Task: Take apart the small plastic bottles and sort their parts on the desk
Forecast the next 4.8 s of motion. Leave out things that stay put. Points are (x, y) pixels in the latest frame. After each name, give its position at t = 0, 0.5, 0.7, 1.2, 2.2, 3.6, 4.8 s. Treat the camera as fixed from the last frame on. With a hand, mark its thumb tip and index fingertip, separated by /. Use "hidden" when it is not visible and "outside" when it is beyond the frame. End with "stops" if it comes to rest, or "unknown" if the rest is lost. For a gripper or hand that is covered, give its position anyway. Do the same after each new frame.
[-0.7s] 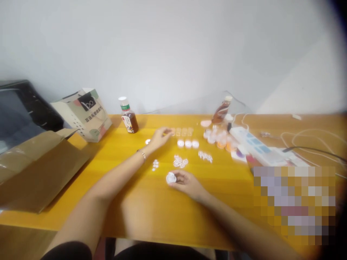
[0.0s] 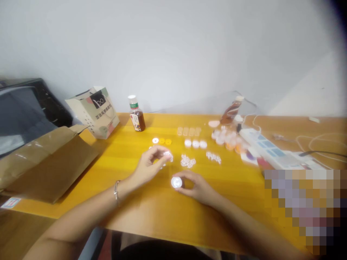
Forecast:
round white plastic bottle section: (177, 183) (181, 191) stops
small white plastic insert: (169, 156) (178, 166) (180, 169) (179, 166) (181, 174) (181, 175) (177, 171)
left hand: (168, 156)/(167, 153) (182, 170)/(176, 167) (183, 172)/(178, 169) (180, 172)/(180, 164) (176, 175)/(182, 173) (177, 176)/(181, 176) (178, 174)/(177, 170)
right hand: (177, 187)/(174, 178) (183, 192)/(181, 177) (185, 173)/(182, 170) (181, 168)/(178, 168) (181, 173)/(175, 173) (183, 173)/(179, 178) (186, 177)/(183, 180)

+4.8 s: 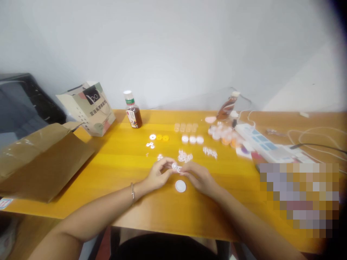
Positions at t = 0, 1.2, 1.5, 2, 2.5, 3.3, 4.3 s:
small white plastic insert: (175, 166) (175, 167) (176, 166) (178, 166) (178, 170) (177, 169) (180, 174)
small white plastic ring: (179, 170) (187, 160) (187, 160) hidden hidden hidden hidden
left hand: (176, 169)/(175, 165) (176, 170)/(177, 164) (177, 170)/(178, 164) (177, 169)/(180, 163) (178, 166)/(179, 173) (178, 166)/(177, 171) (177, 171)/(176, 176)
right hand: (184, 172)/(181, 174) (188, 155)/(188, 158) (188, 157)/(188, 159) (180, 168)/(179, 168) (181, 168)/(181, 171) (183, 167)/(186, 171) (183, 169)/(186, 179)

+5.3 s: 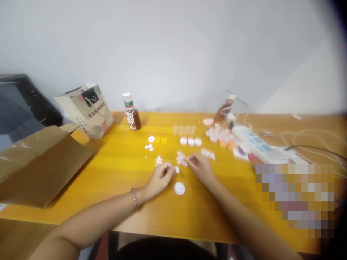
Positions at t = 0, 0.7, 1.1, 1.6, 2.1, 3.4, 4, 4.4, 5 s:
round white plastic bottle section: (179, 188) (179, 188) (179, 188) (180, 188) (180, 188) (197, 142) (177, 140) stops
small white plastic insert: (177, 170) (187, 159) (221, 157) hidden hidden hidden hidden hidden hidden
left hand: (175, 167)/(174, 174) (177, 170)/(180, 171) (178, 173)/(181, 172) (183, 187)/(185, 177) (178, 198)/(182, 185) (180, 196)/(182, 184) (181, 196)/(182, 183) (180, 197)/(183, 184) (179, 193)/(183, 182)
right hand: (184, 157)/(190, 163) (187, 162)/(187, 159) (224, 154)/(224, 155) (204, 153)/(200, 150) (202, 159)/(201, 157) (195, 143)/(196, 142) (177, 141)/(181, 140) (182, 189)/(185, 180) (183, 188)/(185, 173)

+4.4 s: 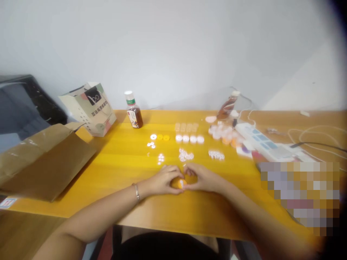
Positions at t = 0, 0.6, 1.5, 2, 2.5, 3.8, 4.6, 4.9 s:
left hand: (183, 193)/(185, 181) (181, 190)/(185, 179) (181, 185)/(185, 182) (181, 182)/(181, 181) (181, 184)/(181, 183) (164, 159)/(162, 160) (184, 182)/(184, 180) (183, 183)/(183, 179)

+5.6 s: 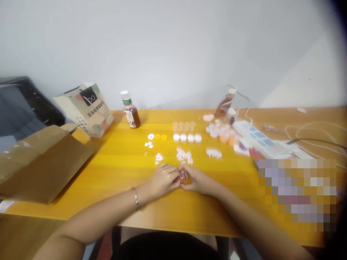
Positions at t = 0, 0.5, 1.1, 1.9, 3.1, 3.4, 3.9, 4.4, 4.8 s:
left hand: (180, 178)/(179, 179) (164, 159)/(163, 159) (162, 160)/(161, 160) (174, 178)/(175, 178) (177, 176)/(175, 177) (173, 169)/(173, 169) (145, 151)/(146, 153) (146, 153)/(145, 155) (171, 175)/(171, 172)

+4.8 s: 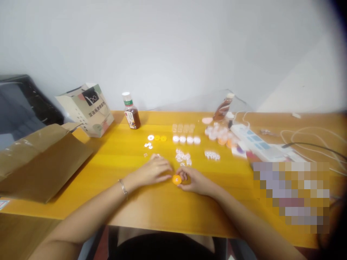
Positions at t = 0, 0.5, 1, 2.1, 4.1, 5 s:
orange plastic disc: (177, 180) (176, 173) (143, 137) stops
small white plastic disc: hidden (176, 180) (175, 180) (151, 147) (155, 146) (156, 146)
small orange plastic bottle: hidden hidden hidden hidden (211, 148) (176, 184)
left hand: (170, 175)/(170, 172) (170, 176)/(171, 177) (143, 138)/(143, 140) (152, 148)/(154, 145) (153, 148)/(157, 143) (182, 195)/(182, 184)
right hand: (180, 184)/(178, 177) (179, 188)/(176, 173) (179, 184)/(177, 178) (175, 182)/(177, 184) (214, 150)/(212, 143) (223, 153)/(231, 146)

